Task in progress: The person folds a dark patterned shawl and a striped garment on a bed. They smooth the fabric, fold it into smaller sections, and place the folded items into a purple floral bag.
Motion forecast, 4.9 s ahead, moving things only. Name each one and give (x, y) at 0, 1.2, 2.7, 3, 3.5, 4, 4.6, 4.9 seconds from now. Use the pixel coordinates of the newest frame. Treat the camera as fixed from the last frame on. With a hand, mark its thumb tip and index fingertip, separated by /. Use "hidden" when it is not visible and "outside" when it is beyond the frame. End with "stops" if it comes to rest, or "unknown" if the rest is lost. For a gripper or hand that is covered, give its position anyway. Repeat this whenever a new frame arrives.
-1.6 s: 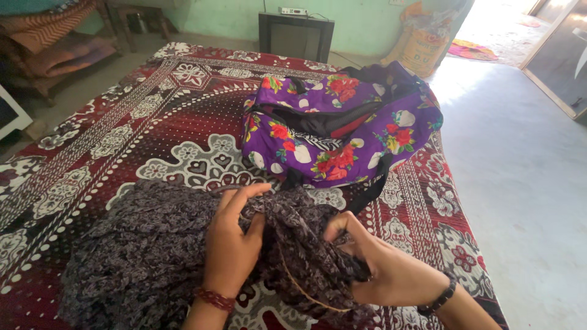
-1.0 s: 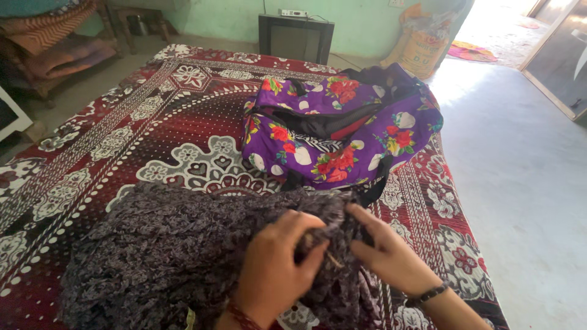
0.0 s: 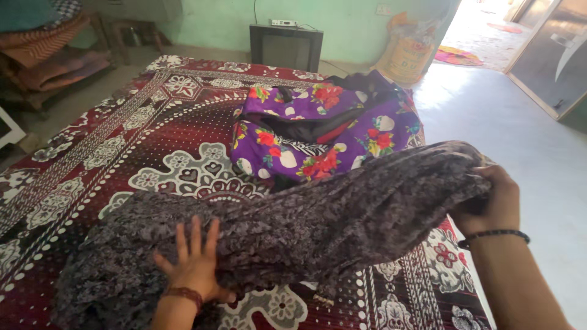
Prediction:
dark patterned garment with gold trim: (257, 234) (260, 245) (247, 256) (250, 272) (248, 273) (244, 271) (241, 266) (242, 264)
left hand: (233, 300)/(213, 219) (225, 244)/(231, 209) (208, 243)/(217, 238) (215, 293)/(223, 277) (214, 289)/(233, 266) (215, 299)/(225, 290) (165, 281)/(185, 237) (159, 265)/(166, 242)
right hand: (480, 169)/(460, 146) (378, 217)/(381, 188) (378, 237)/(374, 226) (381, 278)/(370, 260) (372, 289)/(347, 239) (376, 275)/(365, 266) (380, 283)/(380, 260) (382, 301)/(374, 232)

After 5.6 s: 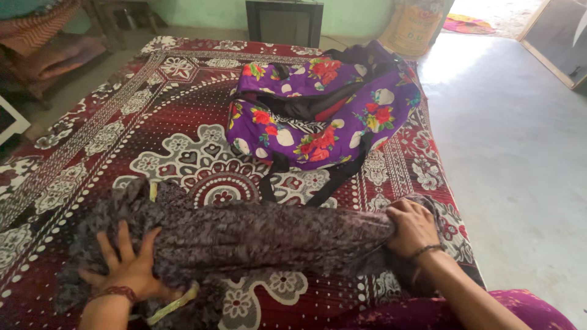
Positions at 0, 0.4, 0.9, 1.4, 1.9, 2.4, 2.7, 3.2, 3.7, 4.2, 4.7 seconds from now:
dark patterned garment with gold trim: (243, 243) (240, 233) (228, 221) (228, 221) (218, 239) (225, 241) (235, 234) (215, 255) (210, 263) (216, 265) (198, 261)
left hand: (180, 292)/(156, 230) (127, 262)/(115, 227) (117, 263)/(101, 259) (156, 193)/(169, 172) (72, 263)/(64, 241) (151, 216)/(148, 191) (157, 207)/(160, 193) (66, 272)/(83, 258) (177, 245)/(179, 241) (307, 279)/(306, 244) (300, 277)/(304, 240)
right hand: (393, 237)/(385, 210) (405, 223)/(411, 200) (409, 222)/(403, 201) (408, 223)/(402, 204) (403, 229)/(403, 207) (403, 235)/(399, 209) (402, 233)/(401, 207) (407, 220)/(406, 201) (403, 230)/(397, 201) (388, 217)/(388, 273) (373, 212)/(371, 227)

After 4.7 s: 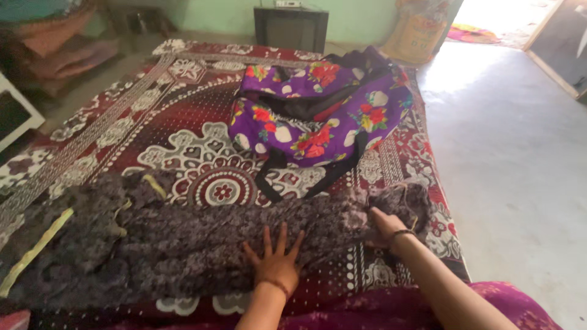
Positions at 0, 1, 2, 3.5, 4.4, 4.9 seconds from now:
dark patterned garment with gold trim: (202, 249) (159, 241) (222, 242) (232, 232) (240, 244) (239, 250)
left hand: (297, 266)/(302, 233) (271, 259)/(268, 205) (337, 228)/(338, 213) (293, 259)/(274, 210) (231, 225)/(224, 216) (248, 215)/(242, 195)
right hand: (371, 210)/(369, 225) (288, 241)/(278, 212) (320, 179)/(332, 152) (306, 197)/(309, 197) (249, 224)/(242, 197) (245, 239)/(242, 207)

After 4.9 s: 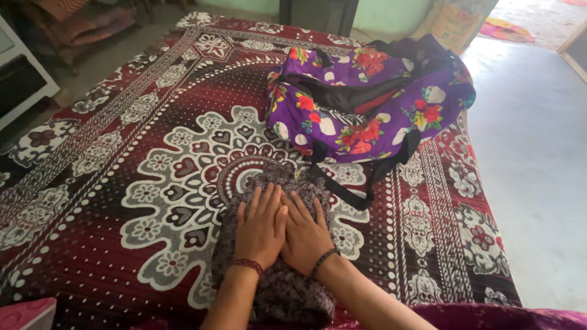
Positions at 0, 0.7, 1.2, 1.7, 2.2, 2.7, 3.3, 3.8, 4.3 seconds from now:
dark patterned garment with gold trim: (273, 246) (278, 249) (279, 245) (280, 247) (276, 249) (283, 247) (299, 220) (310, 234) (305, 217)
left hand: (285, 209)/(278, 186) (281, 215)/(269, 195) (280, 233)/(270, 205) (282, 234)/(271, 206) (268, 235)/(217, 212) (278, 232)/(260, 223) (288, 239)/(283, 197) (294, 260)/(279, 180) (288, 218)/(285, 186)
right hand: (280, 234)/(278, 199) (280, 238)/(276, 206) (286, 236)/(281, 206) (287, 237)/(283, 206) (282, 234)/(285, 204) (293, 235)/(293, 203) (334, 220)/(346, 139) (343, 232)/(329, 183) (323, 184)/(320, 140)

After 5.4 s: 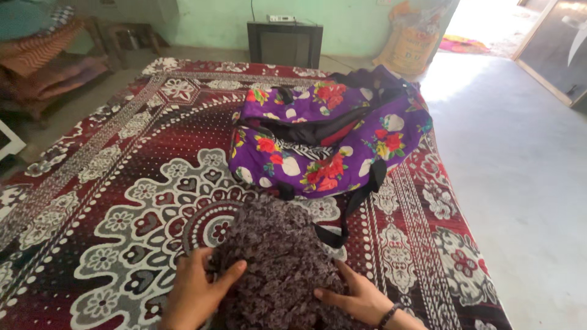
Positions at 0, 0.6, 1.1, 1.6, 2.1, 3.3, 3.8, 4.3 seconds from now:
dark patterned garment with gold trim: (275, 266) (280, 274) (298, 291) (293, 278) (287, 271) (266, 284) (277, 270) (283, 276)
left hand: (241, 268)/(210, 256) (246, 273)/(230, 273) (328, 292)/(319, 260) (318, 309)/(282, 252) outside/(294, 260) (266, 302)/(272, 257) outside/(280, 295) outside/(267, 284)
right hand: (318, 294)/(335, 259) (322, 306)/(315, 233) (331, 273)/(335, 242) (337, 263)/(341, 239) (322, 298)/(330, 243) (339, 276)/(346, 237) (395, 232)/(395, 216) (419, 231)/(427, 225)

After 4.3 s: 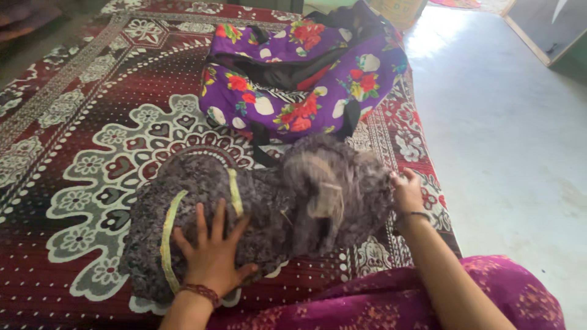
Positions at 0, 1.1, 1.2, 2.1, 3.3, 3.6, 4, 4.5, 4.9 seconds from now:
left hand: (252, 271)/(245, 221) (265, 275)/(248, 228) (264, 272)/(248, 227) (301, 227)/(271, 202) (304, 235)/(273, 246) (314, 211)/(296, 202) (331, 173)/(310, 145) (310, 183)/(293, 158) (348, 152)/(340, 120)
right hand: (392, 173)/(401, 168) (369, 180)/(367, 165) (399, 164)/(390, 150) (364, 184)/(364, 165) (374, 186)/(375, 167) (365, 189)/(370, 167) (367, 168)/(364, 161) (364, 181)/(335, 173) (328, 215)/(340, 151)

